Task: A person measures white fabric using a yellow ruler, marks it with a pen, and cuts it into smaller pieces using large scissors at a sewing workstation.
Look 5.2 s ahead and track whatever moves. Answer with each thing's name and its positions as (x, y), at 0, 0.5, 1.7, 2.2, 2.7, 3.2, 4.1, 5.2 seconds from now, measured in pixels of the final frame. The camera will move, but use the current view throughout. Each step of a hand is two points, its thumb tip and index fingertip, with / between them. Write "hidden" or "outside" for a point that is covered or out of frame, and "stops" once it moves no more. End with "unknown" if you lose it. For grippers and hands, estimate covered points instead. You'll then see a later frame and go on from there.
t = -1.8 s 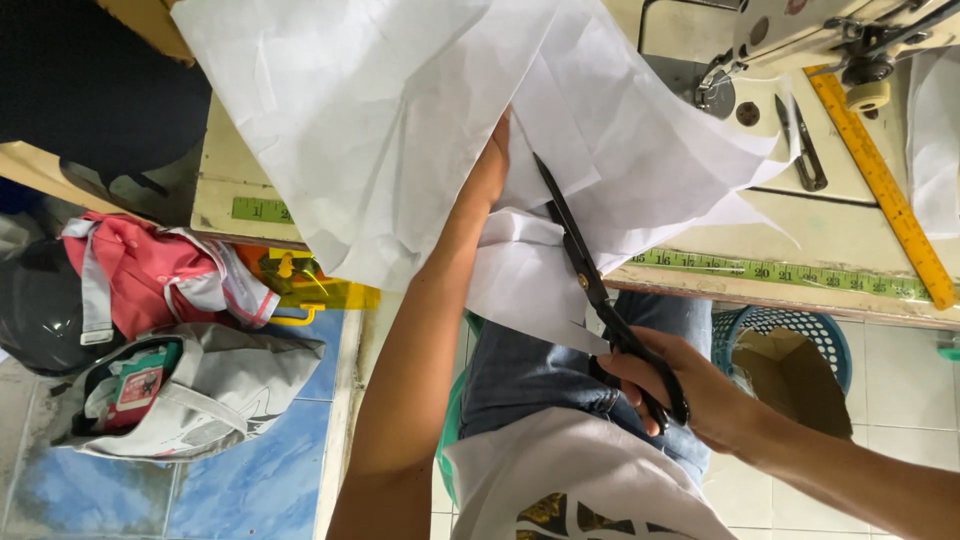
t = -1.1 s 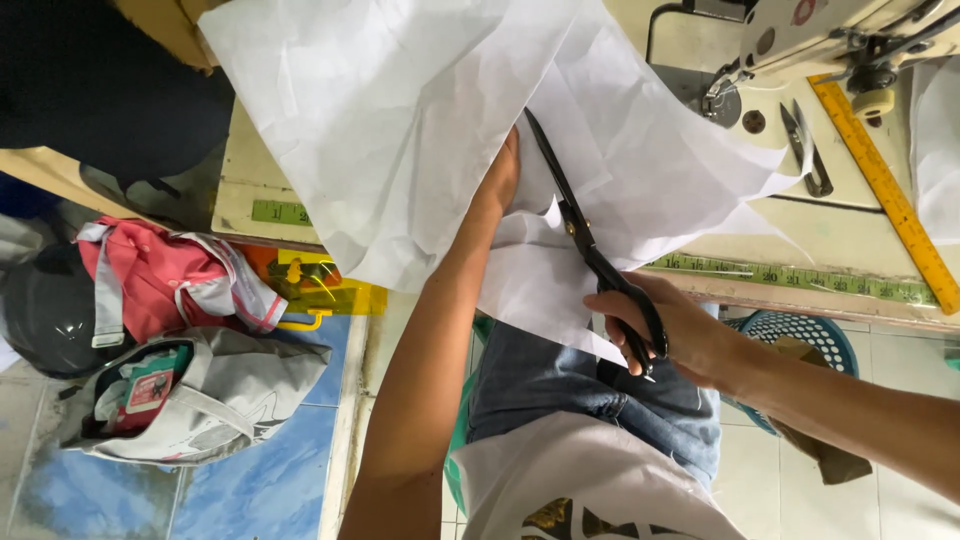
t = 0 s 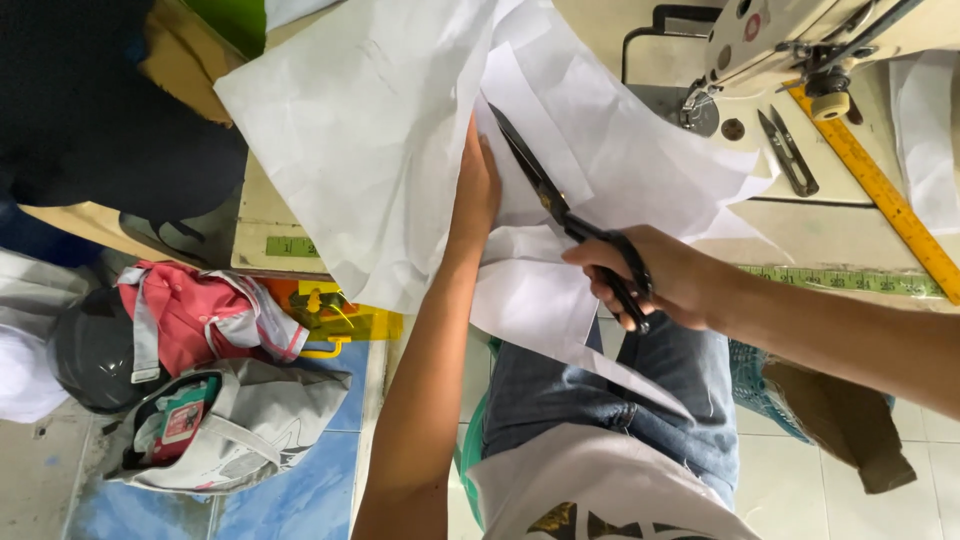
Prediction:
large black scissors: (558, 207) (543, 197) (570, 168) (548, 163) (665, 238) (672, 200) (647, 189) (677, 214)
large white fabric sheet: (413, 165) (410, 164) (418, 147) (416, 157) (465, 271) (452, 278) (459, 263) (465, 225)
white rectangular strip: (540, 127) (534, 128) (536, 121) (537, 119) (506, 266) (495, 273) (503, 269) (533, 261)
left hand: (481, 130)/(458, 90) (479, 135)/(465, 94) (471, 108)/(465, 56) (471, 87)/(457, 51) (454, 217)/(506, 198) (446, 220)/(509, 204) (455, 215)/(511, 200) (525, 320)/(514, 242)
right hand: (567, 259)/(587, 278) (548, 249)/(568, 262) (573, 224)/(594, 232) (553, 221)/(574, 237) (727, 287)/(727, 297) (718, 237)/(734, 235) (696, 221)/(710, 220) (758, 260)/(762, 255)

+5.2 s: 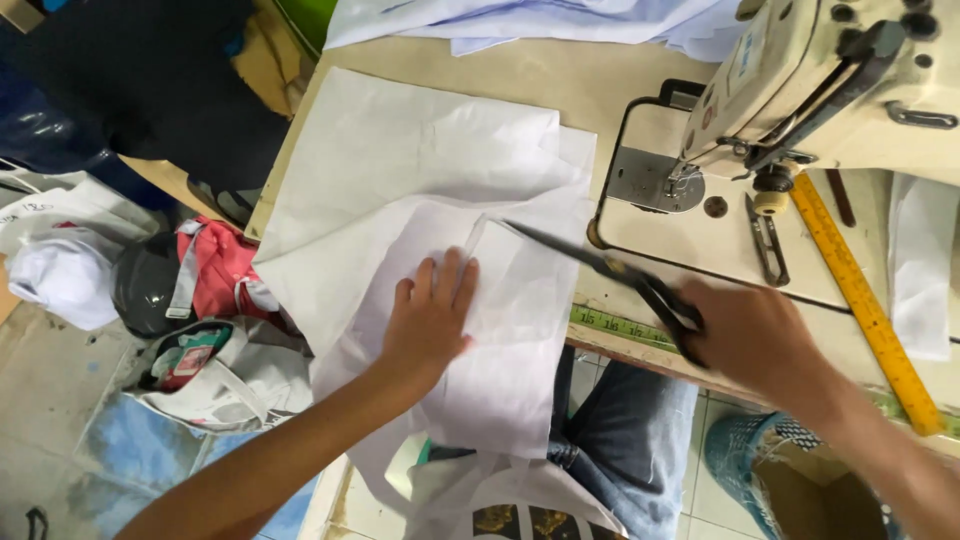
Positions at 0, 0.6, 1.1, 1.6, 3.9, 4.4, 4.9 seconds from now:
large black scissors: (615, 270) (870, 286) (855, 276) (844, 268) hidden hidden (764, 206)
large white fabric sheet: (427, 240) (430, 281) (427, 276) (459, 329) (175, 290) (122, 295) (184, 280)
white rectangular strip: (483, 285) (303, 244) (297, 156) (353, 233) (300, 312) (251, 323) (360, 270)
left hand: (465, 337)/(468, 264) (362, 279)/(377, 258) (312, 190)/(298, 193) (353, 263)/(351, 249) (285, 302)/(263, 304) (228, 323)/(210, 317) (368, 274)/(379, 250)
right hand: (677, 329)/(686, 326) (838, 343)/(901, 361) (811, 328)/(874, 343) (821, 349)/(859, 331) unknown

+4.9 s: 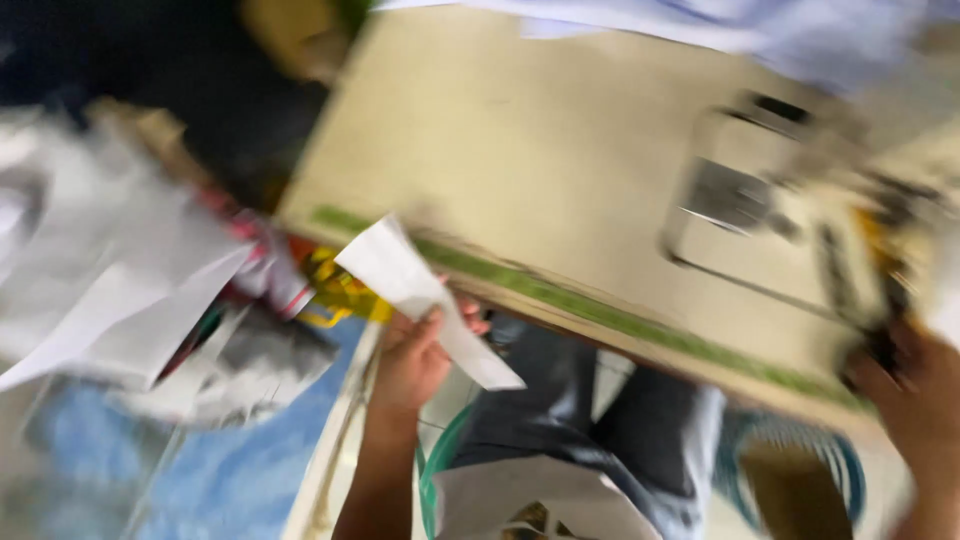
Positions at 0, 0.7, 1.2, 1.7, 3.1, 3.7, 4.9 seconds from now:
large black scissors: (893, 293) (859, 526) (801, 534) (792, 490) (861, 341) stops
white rectangular strip: (427, 300) (739, 282) (752, 304) (763, 341) outside outside outside
yellow ruler: (873, 240) (873, 240) (873, 240) (873, 240) (873, 240) (838, 368) outside
left hand: (439, 307)/(449, 277) (802, 300)/(773, 268) (797, 317)/(773, 279) (800, 352)/(788, 310) outside (917, 381)/(946, 361) outside
right hand: (874, 360)/(906, 362) outside outside outside outside outside outside

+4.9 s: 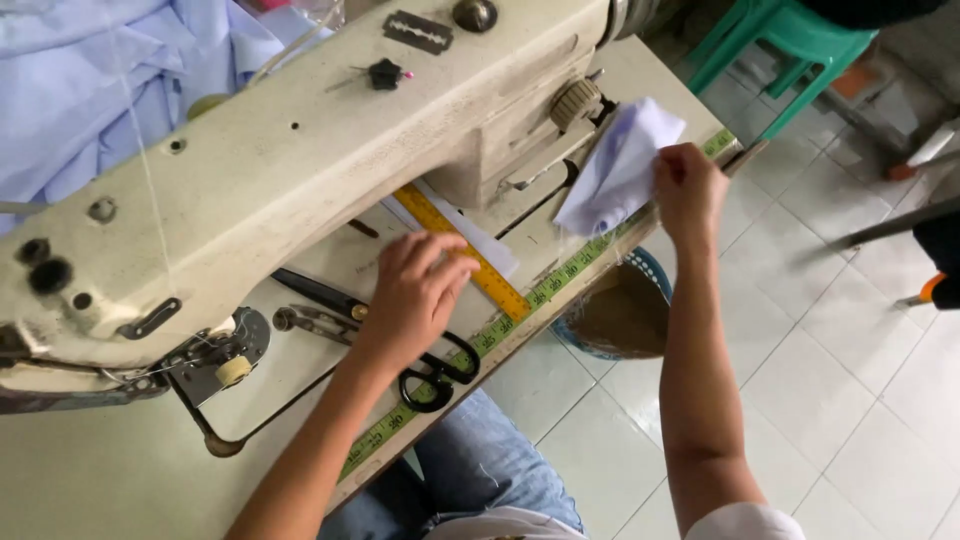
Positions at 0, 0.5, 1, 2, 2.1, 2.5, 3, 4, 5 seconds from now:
pale lavender fabric piece: (618, 172) (641, 186) (551, 254) (181, 484) (212, 467) (414, 366) (195, 472) (185, 491) (160, 494)
pale lavender fabric piece: hidden hidden hidden outside outside (26, 503) hidden hidden hidden
left hand: (464, 265)/(470, 262) (267, 468)/(293, 448) outside/(159, 496) outside outside (41, 520)/outside outside outside outside
right hand: (651, 165)/(662, 154) (644, 173)/(659, 169) (458, 390)/(457, 317) outside outside/(196, 534) (317, 473)/(329, 458) outside outside (296, 452)/(268, 438)

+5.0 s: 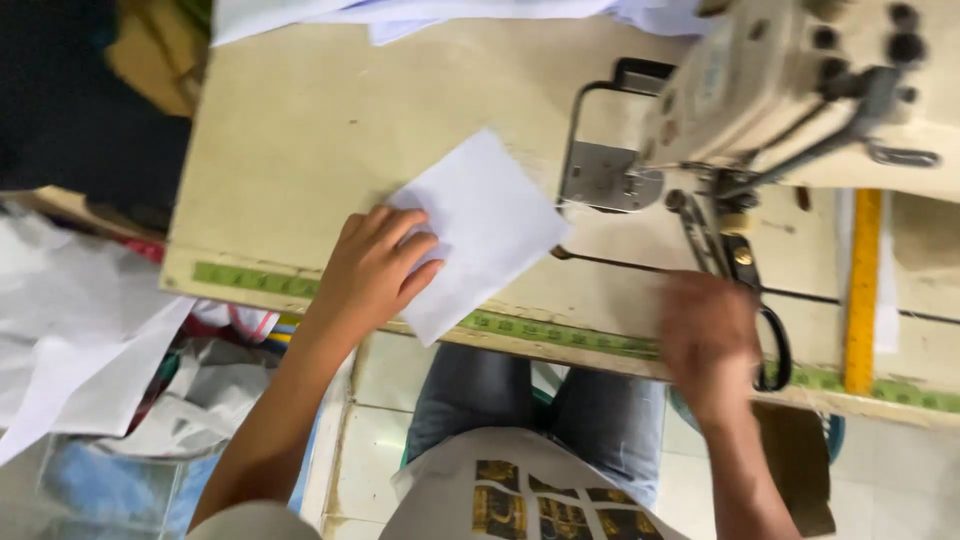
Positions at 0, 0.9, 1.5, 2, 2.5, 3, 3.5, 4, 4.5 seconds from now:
large black scissors: (742, 262) (673, 431) (569, 390) (572, 389) (554, 364) (544, 355) (529, 334) (526, 340) (531, 305)
pale lavender fabric piece: (473, 233) (452, 199) (450, 191) (456, 186) (468, 215) (467, 229) (469, 230) stops
left hand: (446, 260)/(439, 245) (505, 218)/(490, 172) (508, 258)/(506, 261) (497, 180)/(501, 165) (512, 210)/(512, 177) (523, 230)/(508, 181) (531, 245)/(513, 187) (529, 250)/(513, 187) (530, 269)/(521, 201)
right hand: (657, 321)/(660, 292) (680, 484)/(663, 472) (607, 451)/(593, 477) (608, 450)/(595, 475) (589, 428)/(569, 451) (559, 426)/(557, 445) (540, 407)/(533, 421) (537, 410)/(523, 424) (529, 368)/(525, 388)

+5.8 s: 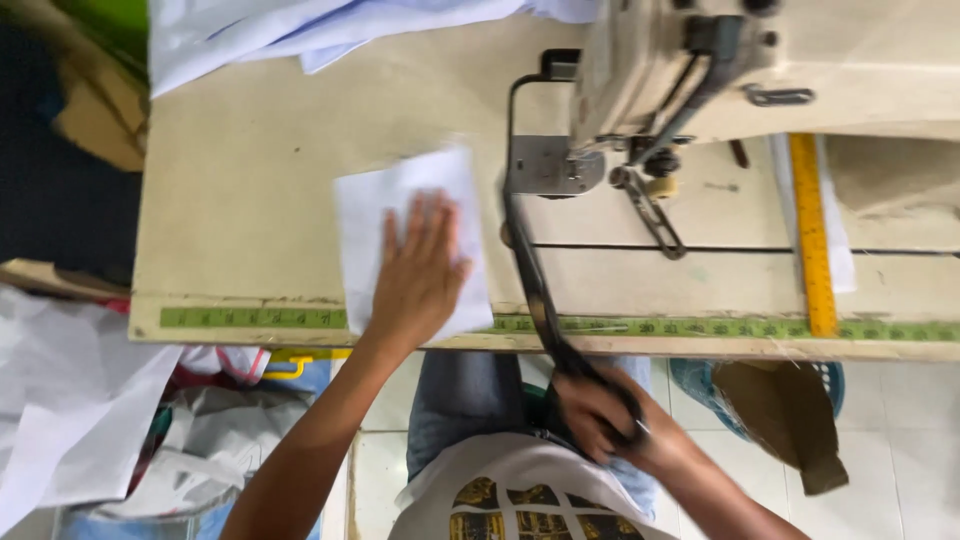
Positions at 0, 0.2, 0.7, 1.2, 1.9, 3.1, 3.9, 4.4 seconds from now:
large black scissors: (547, 330) (693, 379) (691, 175) (688, 194) stops
white rectangular strip: (834, 218) (834, 218) (834, 218) (834, 218) (827, 225) (447, 226) (445, 229) (443, 217)
yellow ruler: (811, 233) (811, 233) (811, 233) (816, 241) (792, 236) (741, 239) stops
pale lavender fabric piece: (413, 243) (433, 215) (461, 205) (490, 203) (459, 209) (440, 265) (453, 265) (454, 261)
left hand: (470, 258)/(453, 202) (454, 201)/(421, 156) (495, 299)/(493, 272) (534, 279)/(531, 266) (503, 283)/(498, 278) (486, 315)/(482, 318) (427, 303)/(422, 284) (429, 306)/(424, 279)
right hand: (563, 380)/(578, 406) (685, 410)/(704, 424) (684, 207)/(719, 186) (834, 243)/(855, 254) (862, 223)/(873, 221) (504, 238)/(494, 231) (490, 235)/(481, 231) (490, 234)/(503, 230)

